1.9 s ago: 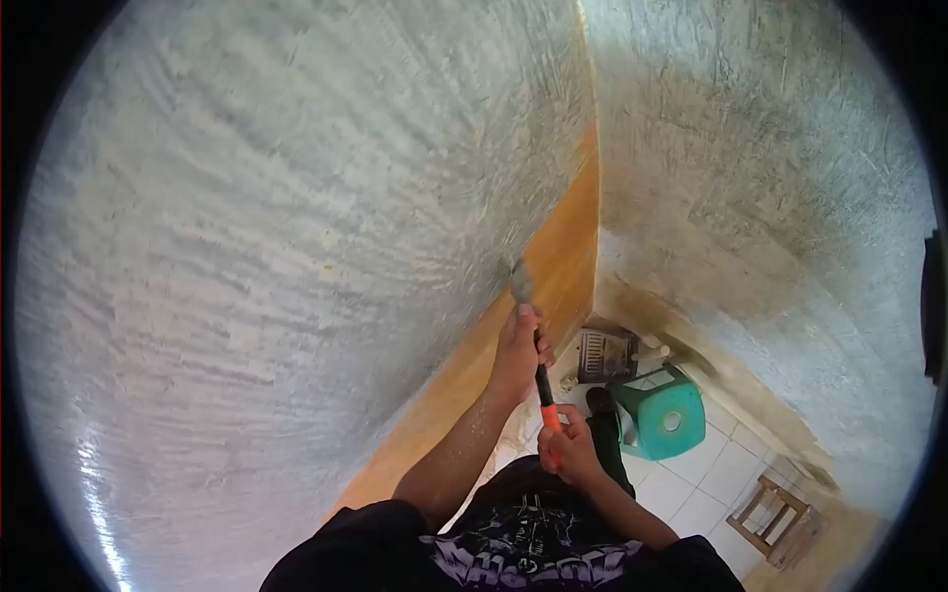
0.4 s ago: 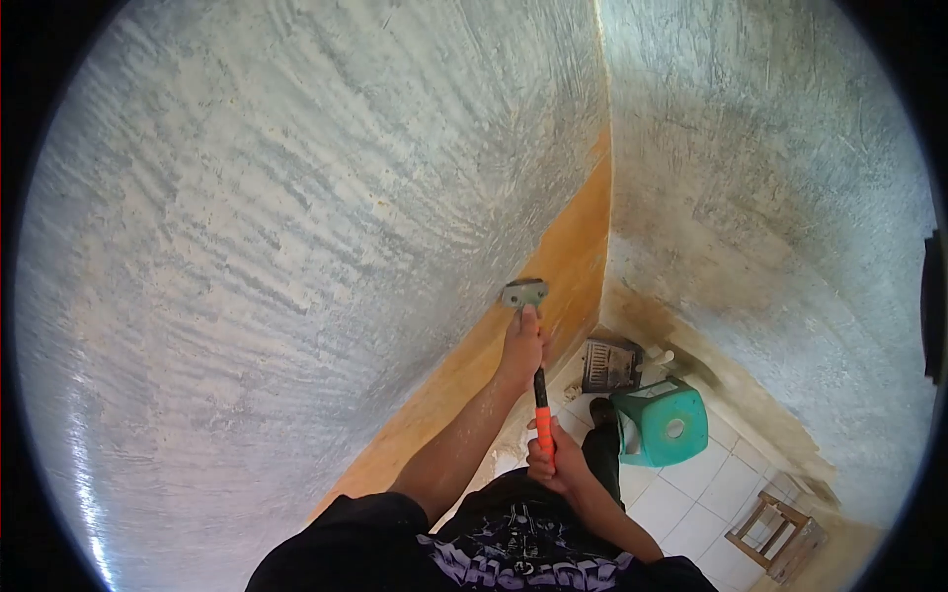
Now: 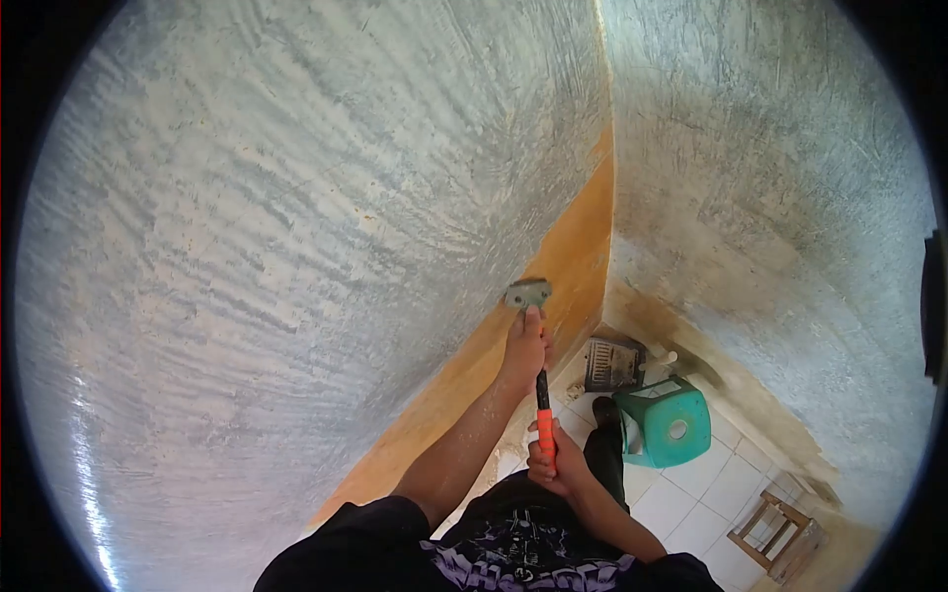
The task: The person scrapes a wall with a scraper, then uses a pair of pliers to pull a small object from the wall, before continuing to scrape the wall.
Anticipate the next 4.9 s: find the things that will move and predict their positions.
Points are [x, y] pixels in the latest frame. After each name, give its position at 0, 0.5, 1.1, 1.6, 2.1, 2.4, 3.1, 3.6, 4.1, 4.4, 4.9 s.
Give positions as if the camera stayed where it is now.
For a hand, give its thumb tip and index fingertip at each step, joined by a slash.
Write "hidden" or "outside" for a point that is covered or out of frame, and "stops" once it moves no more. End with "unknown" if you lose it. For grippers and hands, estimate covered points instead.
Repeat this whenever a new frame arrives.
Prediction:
long scraper with orange and black handle: [541, 374] [558, 352] [563, 347] [559, 356] [564, 347] [565, 345] [568, 344] [555, 343] [565, 332] stops
left hand: [531, 306]/[543, 320] [549, 280]/[562, 293] [553, 277]/[565, 290] [550, 284]/[564, 296] [551, 280]/[566, 294] [552, 278]/[567, 292] [558, 277]/[574, 289] [532, 284]/[556, 292] [542, 271]/[562, 284] [544, 267]/[563, 282] [548, 264]/[562, 285]
right hand: [557, 420]/[532, 430] [575, 397]/[549, 406] [577, 395]/[551, 403] [578, 400]/[552, 411] [579, 395]/[554, 406] [580, 394]/[555, 405] [582, 395]/[562, 402] [576, 397]/[579, 381] [584, 387]/[586, 370] stops

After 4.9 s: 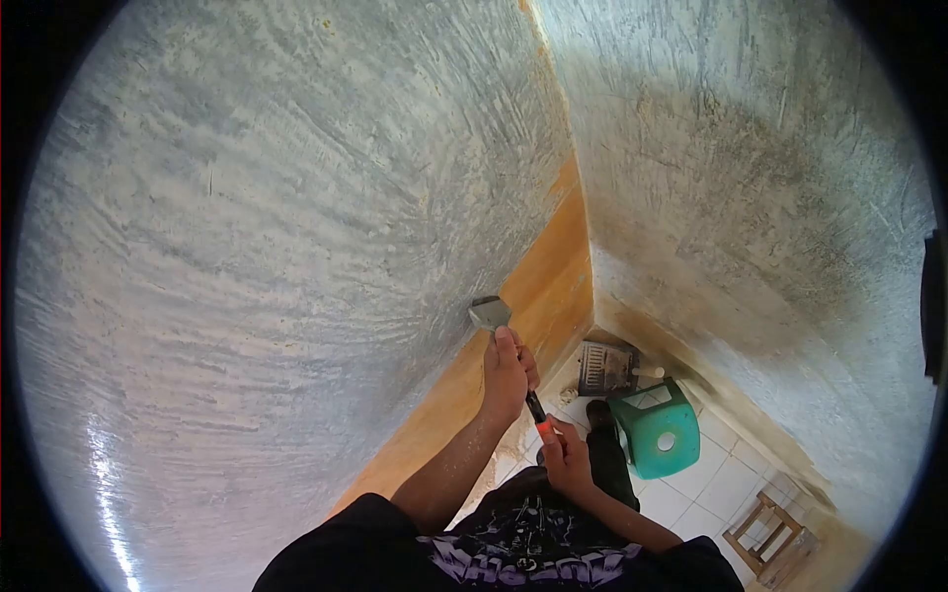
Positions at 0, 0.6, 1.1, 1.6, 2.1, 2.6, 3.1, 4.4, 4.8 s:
long scraper with orange and black handle: [527, 385] [535, 375] [539, 366] [547, 359] [552, 349] [570, 318] [547, 370] [550, 362] [556, 355]
left hand: [500, 324]/[518, 342] [507, 317]/[524, 337] [514, 305]/[529, 325] [524, 294]/[540, 314] [529, 287]/[544, 306] [554, 247]/[566, 271] [516, 310]/[535, 328] [521, 296]/[538, 316] [528, 284]/[546, 302]
right hand: [546, 437]/[547, 419] [553, 433]/[554, 417] [556, 425]/[556, 411] [562, 418]/[561, 403] [566, 410]/[564, 396] [582, 382]/[579, 368] [562, 425]/[559, 408] [568, 416]/[563, 402] [574, 407]/[570, 390]

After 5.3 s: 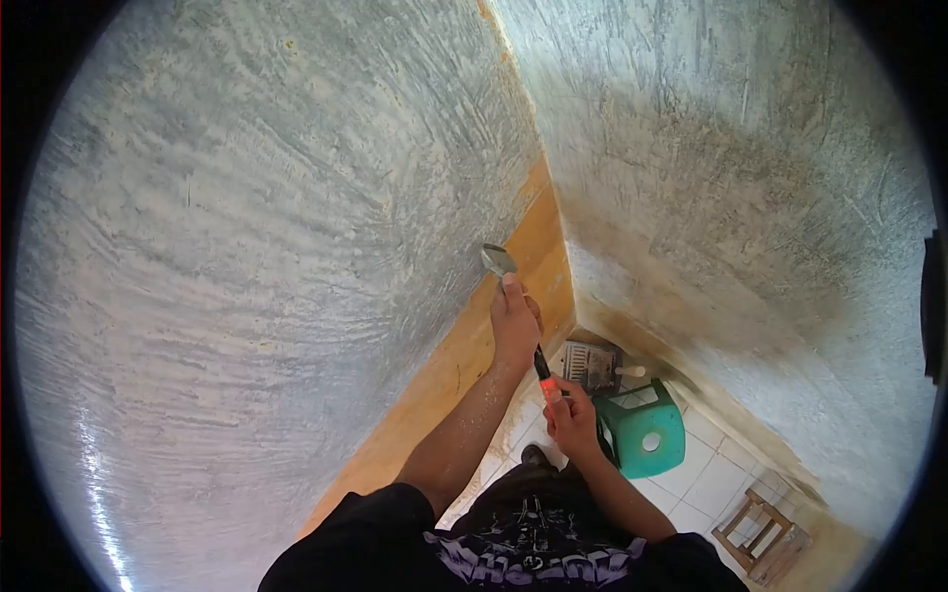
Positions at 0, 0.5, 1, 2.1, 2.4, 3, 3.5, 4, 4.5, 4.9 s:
long scraper with orange and black handle: [535, 342] [537, 328] [539, 331] [544, 323] [544, 319] [560, 301] [550, 317] [522, 343] [532, 338] [536, 331]
left hand: [507, 277]/[524, 295] [515, 263]/[531, 283] [514, 260]/[532, 278] [520, 254]/[537, 272] [525, 250]/[541, 269] [540, 235]/[553, 256] [530, 242]/[544, 263] [501, 274]/[517, 295] [507, 267]/[525, 288] [512, 259]/[527, 280]
right hand: [553, 396]/[548, 381] [553, 384]/[551, 371] [557, 386]/[552, 375] [559, 378]/[554, 366] [559, 373]/[555, 361] [575, 355]/[569, 345] [567, 367]/[559, 357] [540, 394]/[536, 381] [549, 389]/[545, 377] [550, 384]/[544, 374]

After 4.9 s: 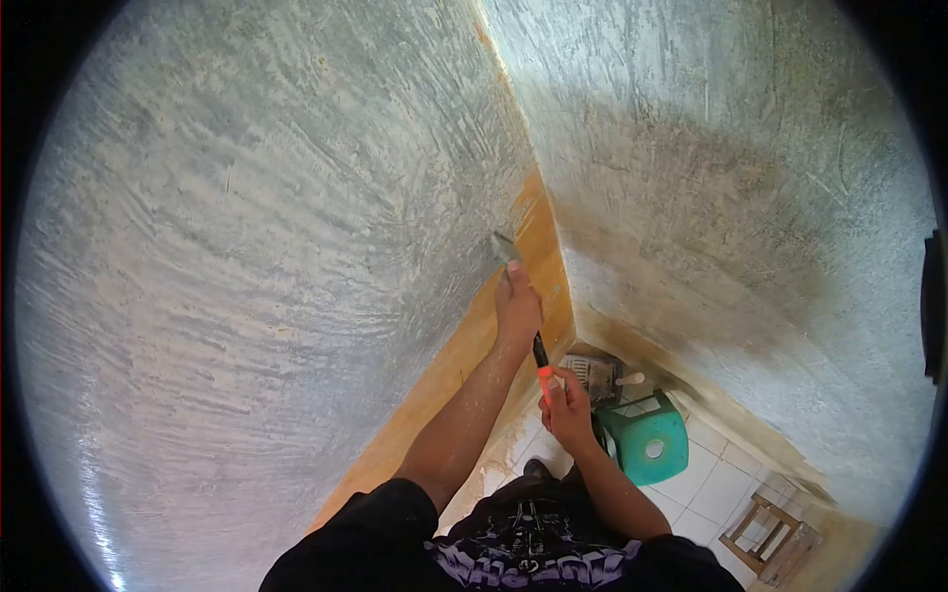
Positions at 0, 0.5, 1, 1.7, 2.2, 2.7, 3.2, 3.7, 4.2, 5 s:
long scraper with orange and black handle: [535, 330] [539, 328] [547, 316] [546, 317] [552, 307] [555, 303] [555, 331] [531, 384] [486, 445] [440, 460]
left hand: [511, 263]/[526, 282] [518, 258]/[533, 276] [521, 254]/[535, 273] [525, 244]/[540, 265] [530, 241]/[544, 259] [531, 242]/[543, 261] [533, 279]/[544, 290] [486, 346]/[507, 348] [431, 404]/[463, 404] [412, 412]/[435, 422]
right hand: [550, 381]/[544, 373] [560, 377]/[555, 366] [563, 371]/[557, 363] [564, 366]/[558, 359] [568, 361]/[563, 354] [570, 354]/[564, 348] [587, 381]/[575, 378] [575, 414]/[568, 411] [526, 483]/[520, 466] [460, 499]/[455, 479]

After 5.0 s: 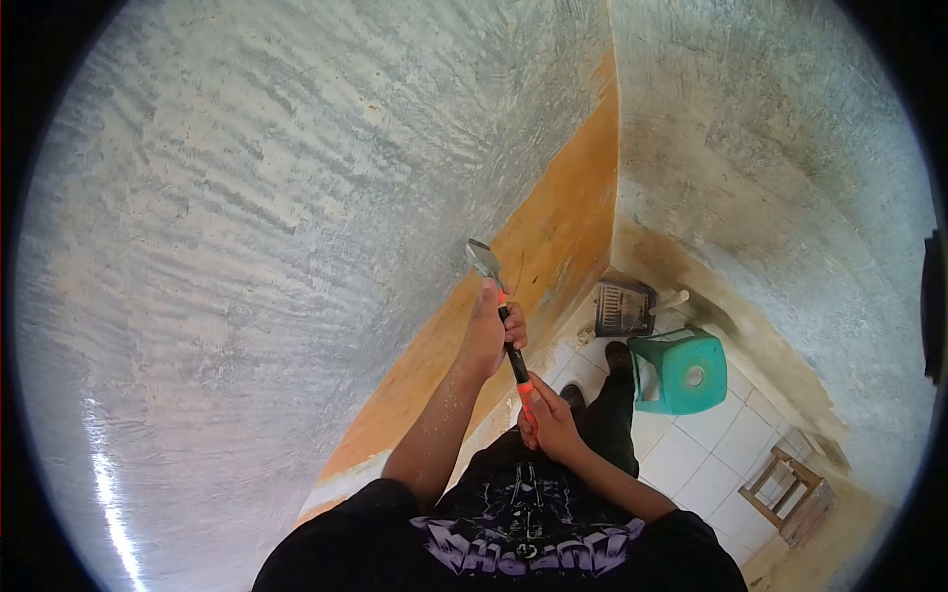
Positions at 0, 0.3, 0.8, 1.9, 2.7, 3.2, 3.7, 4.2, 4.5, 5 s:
long scraper with orange and black handle: [511, 342] [507, 342] [505, 341] [534, 307] [569, 264] [589, 243] [577, 268] [581, 264] [576, 266] [572, 275]
left hand: [484, 278]/[509, 292] [485, 277]/[509, 293] [482, 279]/[506, 292] [512, 240]/[531, 258] [548, 198]/[564, 216] [564, 177]/[579, 196] [545, 204]/[565, 217] [549, 202]/[566, 218] [544, 203]/[562, 219] [542, 207]/[559, 223]
right hand: [531, 393]/[521, 373] [526, 392]/[517, 372] [525, 393]/[514, 372] [549, 358]/[533, 341] [587, 311]/[566, 303] [608, 287]/[587, 281] [603, 314]/[585, 303] [607, 306]/[589, 301] [598, 313]/[580, 307] [592, 326]/[579, 317]

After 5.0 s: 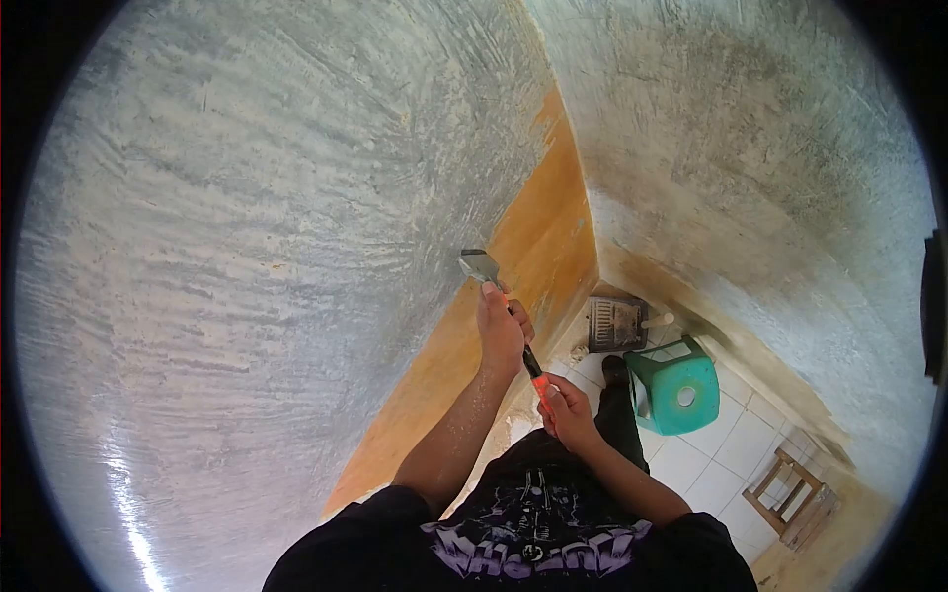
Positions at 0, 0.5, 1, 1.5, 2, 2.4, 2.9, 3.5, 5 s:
long scraper with orange and black handle: [523, 343] [521, 342] [531, 329] [528, 328] [544, 296] [545, 308] [538, 318] [545, 304] [556, 290]
left hand: [484, 283]/[506, 294] [488, 275]/[507, 286] [498, 266]/[516, 279] [496, 259]/[516, 273] [511, 231]/[529, 245] [507, 242]/[528, 254] [506, 246]/[525, 258] [511, 237]/[531, 250] [522, 221]/[541, 235]
right hand: [546, 389]/[536, 377] [543, 384]/[531, 376] [553, 376]/[539, 371] [552, 373]/[539, 367] [567, 345]/[551, 342] [567, 356]/[554, 350] [567, 359]/[551, 357] [570, 352]/[557, 348] [582, 337]/[564, 337]

